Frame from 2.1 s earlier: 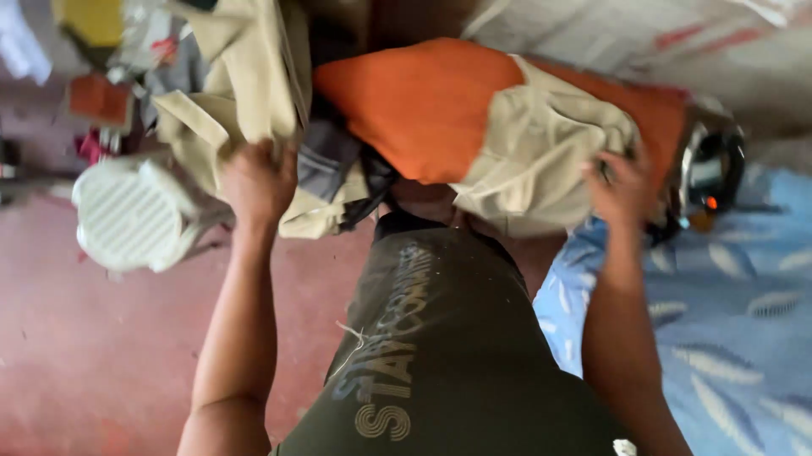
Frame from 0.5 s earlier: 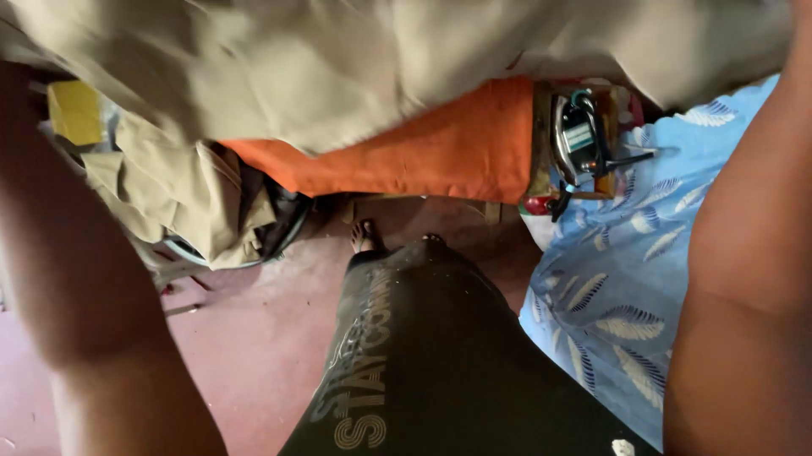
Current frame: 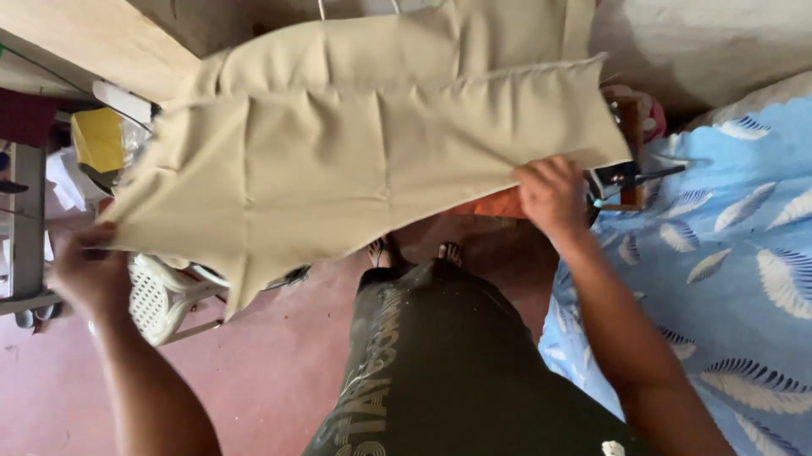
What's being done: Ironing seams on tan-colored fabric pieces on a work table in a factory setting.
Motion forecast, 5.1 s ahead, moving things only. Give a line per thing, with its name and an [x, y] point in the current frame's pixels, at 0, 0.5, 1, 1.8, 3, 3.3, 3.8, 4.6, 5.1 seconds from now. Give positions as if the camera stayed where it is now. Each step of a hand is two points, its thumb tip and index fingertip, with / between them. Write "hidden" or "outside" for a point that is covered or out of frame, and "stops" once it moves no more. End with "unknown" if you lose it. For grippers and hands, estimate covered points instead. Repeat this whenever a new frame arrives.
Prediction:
tan trouser-leg fabric piece: [368, 127] [370, 153] [362, 148] [396, 136] [405, 145] [419, 152] [410, 153] [355, 154] [343, 151]
red spray bottle with black nozzle: [576, 218] [576, 218] [576, 218] [576, 218] [625, 205] [610, 210] [593, 208] [437, 195] [339, 175]
left hand: [115, 235]/[107, 229] [268, 219]/[253, 184] [281, 187]/[265, 149] [409, 196]/[406, 162] [517, 189]/[524, 170] [530, 197]/[547, 169] [514, 198]/[527, 173] [376, 200]/[370, 172] [286, 183]/[258, 153]
right hand: [533, 179]/[515, 174] [461, 218]/[472, 184] [439, 229]/[467, 191] [592, 222]/[616, 206] [616, 175]/[617, 179] [572, 177]/[578, 184] [552, 174]/[568, 189] [400, 179]/[417, 181] [293, 167]/[311, 166]

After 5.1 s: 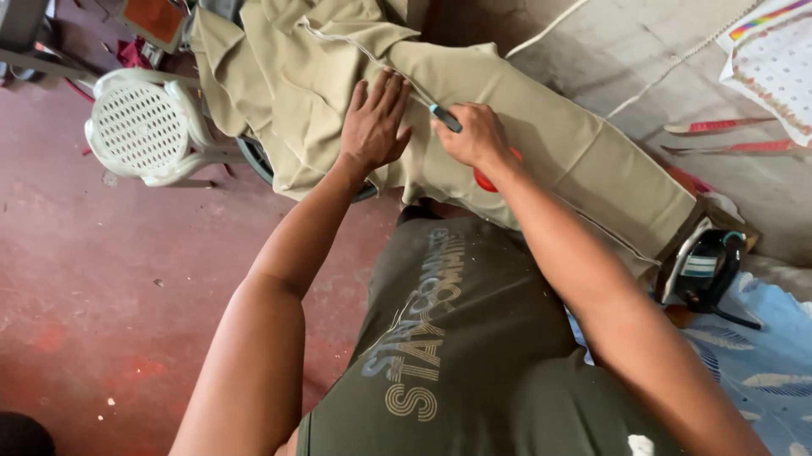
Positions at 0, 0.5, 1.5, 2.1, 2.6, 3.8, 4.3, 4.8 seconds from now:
tan trouser-leg fabric piece: [488, 133] [488, 133] [540, 160] [541, 159] [507, 143] [509, 145] [495, 147] [495, 147]
red spray bottle with black nozzle: [480, 158] [499, 173] [623, 328] [640, 318] [625, 302] stops
left hand: [412, 127]/[407, 81] [416, 126]/[419, 86] [575, 256]/[613, 234] [542, 221]/[579, 165] [539, 208]/[565, 146] [591, 253]/[641, 207] [575, 253]/[602, 227] [576, 256]/[608, 230]
right hand: [436, 120]/[452, 129] [456, 138]/[478, 151] [656, 289]/[648, 309] [689, 301]/[694, 306] [637, 299]/[678, 301] [603, 259]/[615, 229] [592, 267]/[617, 231] [745, 254]/[755, 249]

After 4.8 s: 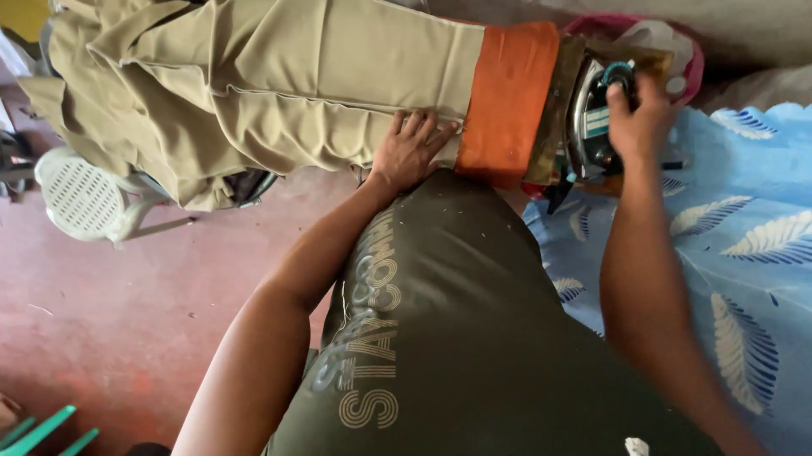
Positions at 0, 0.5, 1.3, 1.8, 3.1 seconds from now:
black and chrome iron: [604, 120] [545, 114] [489, 128] [440, 123] [426, 101]
left hand: [441, 164]/[455, 124] [442, 172]/[453, 123] [415, 148]/[406, 116] [335, 171]/[310, 149] [296, 450]/[319, 420]
right hand: [615, 85]/[632, 74] [534, 117]/[541, 102] [461, 139]/[465, 109] [413, 132]/[413, 102] [406, 107]/[418, 82]

